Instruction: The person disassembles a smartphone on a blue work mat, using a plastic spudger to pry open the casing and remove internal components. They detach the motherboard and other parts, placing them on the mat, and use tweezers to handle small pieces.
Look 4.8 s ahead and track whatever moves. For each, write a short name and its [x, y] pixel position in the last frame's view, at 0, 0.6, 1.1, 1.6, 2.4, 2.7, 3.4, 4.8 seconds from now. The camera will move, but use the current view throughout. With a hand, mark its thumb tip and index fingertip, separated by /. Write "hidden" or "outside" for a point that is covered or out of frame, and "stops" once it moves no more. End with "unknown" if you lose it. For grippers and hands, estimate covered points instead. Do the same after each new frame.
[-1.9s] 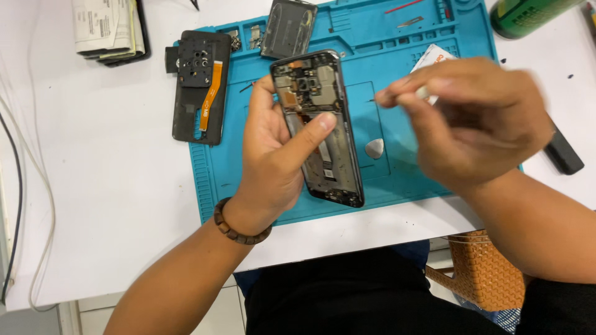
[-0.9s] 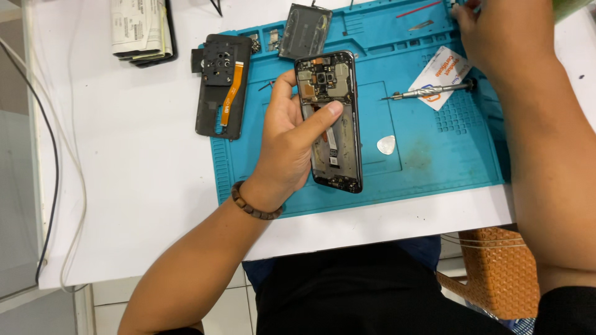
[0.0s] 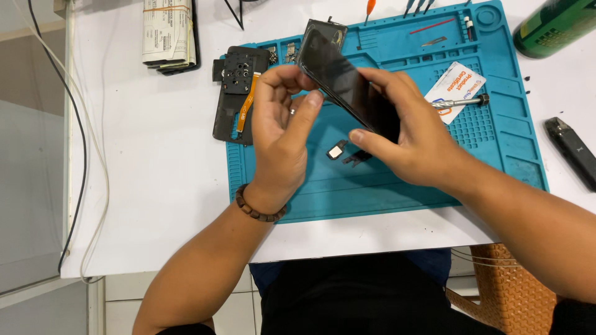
opened smartphone: [350, 88] [350, 78] [353, 72] [352, 72] [347, 79] [354, 71] [359, 66] [400, 66]
SIM card tray: hidden hidden hidden hidden [308, 100] [312, 97] [320, 88] hidden
left hand: [314, 97]/[299, 72] [316, 95]/[290, 70] [312, 94]/[285, 71] [310, 96]/[285, 77] [306, 103]/[286, 93] [315, 88]/[311, 83] [313, 86]/[314, 92] [228, 78]/[230, 83]
right hand: [355, 134]/[359, 70] [351, 134]/[380, 53] [348, 130]/[385, 48] [349, 132]/[386, 49] [347, 134]/[380, 54] [353, 129]/[387, 47] [356, 121]/[394, 42] [456, 76]/[366, 71]

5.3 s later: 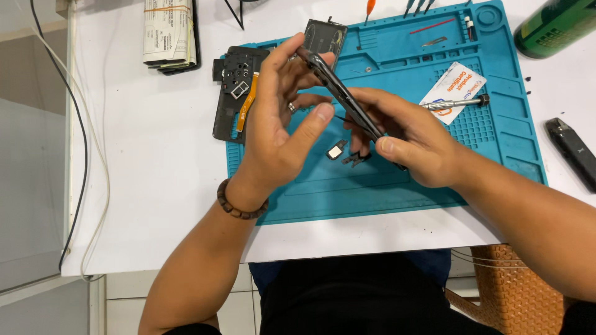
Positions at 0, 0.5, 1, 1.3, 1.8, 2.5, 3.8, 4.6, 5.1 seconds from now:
opened smartphone: [350, 104] [356, 84] [350, 90] [340, 100] [322, 125] [333, 134] [325, 130] [329, 134] [337, 135]
triangular metal pry pick: hidden hidden hidden hidden hidden hidden [395, 157] [387, 104] [380, 106]
left hand: [325, 105]/[302, 42] [307, 94]/[294, 43] [303, 93]/[287, 43] [295, 85]/[298, 46] [272, 90]/[351, 93] [299, 101]/[358, 99] [294, 98]/[349, 90] [301, 104]/[356, 100] [313, 119]/[352, 98]
right hand: [379, 142]/[341, 94] [398, 92]/[332, 101] [394, 92]/[347, 109] [386, 103]/[350, 105] [363, 136]/[351, 154] [376, 117]/[365, 98] [401, 167]/[400, 151] [392, 106]/[400, 99] [386, 111]/[390, 95]

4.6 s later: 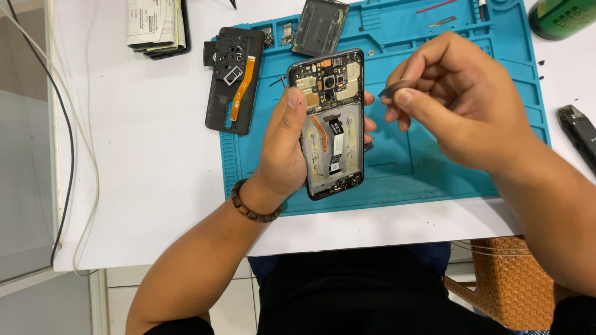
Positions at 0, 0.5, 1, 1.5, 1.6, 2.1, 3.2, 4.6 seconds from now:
opened smartphone: [329, 124] [338, 126] [345, 126] [366, 120] [364, 120] [348, 136] [344, 138] [356, 142]
triangular metal pry pick: [393, 90] [385, 93] [386, 104] [388, 108] [387, 110] [402, 93] [390, 113] [364, 136]
left hand: [298, 91]/[359, 86] [312, 108]/[354, 84] [317, 127]/[357, 75] [358, 158]/[370, 82] [356, 156]/[367, 83] [306, 107]/[379, 99] [292, 109]/[372, 105] [372, 161]/[363, 97]
right hand: [399, 93]/[408, 85] [391, 98]/[396, 81] [386, 106]/[402, 101] [384, 111]/[406, 111] [381, 113]/[402, 112] [406, 91]/[417, 89] [392, 111]/[403, 108] [381, 130]/[375, 139]

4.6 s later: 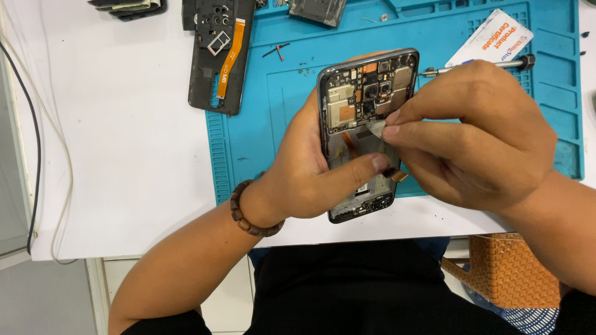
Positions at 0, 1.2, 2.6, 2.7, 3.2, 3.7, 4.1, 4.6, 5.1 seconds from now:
triangular metal pry pick: [377, 128] [398, 102] [378, 134] [376, 135] [375, 141] [372, 146] [368, 148] [366, 146] [369, 152]
left hand: [385, 159]/[376, 77] [399, 163]/[401, 79] [385, 156]/[379, 65] [385, 156]/[379, 65] [389, 154]/[394, 65] [389, 151]/[404, 70] [390, 152]/[401, 68] [363, 156]/[395, 66] [360, 162]/[405, 71]
right hand: [400, 122]/[391, 133] [425, 88]/[418, 105] [400, 132]/[394, 138] [403, 130]/[392, 140] [407, 132]/[393, 146] [415, 138]/[384, 152] [406, 149]/[377, 150] [390, 156]/[372, 156] [420, 136]/[380, 154]

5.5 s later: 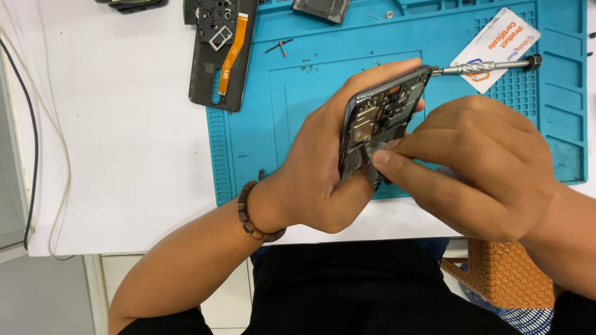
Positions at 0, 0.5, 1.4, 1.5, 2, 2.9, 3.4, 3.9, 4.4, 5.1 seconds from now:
opened smartphone: [380, 127] [382, 129] [381, 137] [381, 137] [382, 139] [384, 132] [357, 130] [358, 132] [358, 134] [368, 87]
triangular metal pry pick: [374, 149] [376, 149] [376, 153] [376, 153] [377, 157] [414, 152] [429, 104] [431, 108] [466, 79] [431, 74]
left hand: [366, 161]/[410, 67] [366, 164]/[412, 69] [383, 152]/[416, 71] [381, 152]/[415, 72] [379, 155]/[417, 74] [369, 156]/[419, 74] [358, 141]/[365, 65] [363, 140]/[377, 55] [363, 116]/[369, 28] [376, 81]/[348, 9]
right hand: [412, 155]/[381, 153] [412, 160]/[382, 157] [409, 169]/[382, 162] [408, 170]/[382, 163] [404, 172]/[382, 168] [418, 166]/[426, 168] [442, 95]/[466, 89] [444, 103]/[462, 94] [480, 68]/[499, 65] [438, 74]/[452, 73]

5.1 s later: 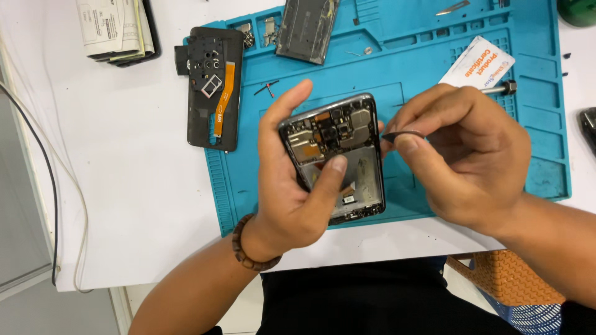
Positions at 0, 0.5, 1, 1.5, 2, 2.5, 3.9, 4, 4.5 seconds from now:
opened smartphone: [337, 158] [330, 137] [327, 138] [319, 155] [323, 137] [328, 130] [328, 137] [327, 134] [324, 130]
triangular metal pry pick: [397, 135] [381, 126] [376, 120] [350, 123] [358, 102] [363, 104] [363, 108] [363, 108] [367, 105]
left hand: [343, 157]/[314, 89] [333, 138]/[305, 82] [333, 151]/[302, 94] [328, 167]/[297, 116] [326, 144]/[298, 90] [331, 143]/[306, 92] [333, 155]/[304, 110] [332, 151]/[305, 105] [329, 147]/[306, 93]
right hand: [403, 135]/[415, 134] [384, 131]/[399, 125] [373, 123]/[393, 126] [347, 112]/[362, 127] [353, 105]/[367, 106] [360, 107]/[374, 108] [358, 111]/[373, 115] [359, 112]/[374, 113] [366, 111]/[380, 110]

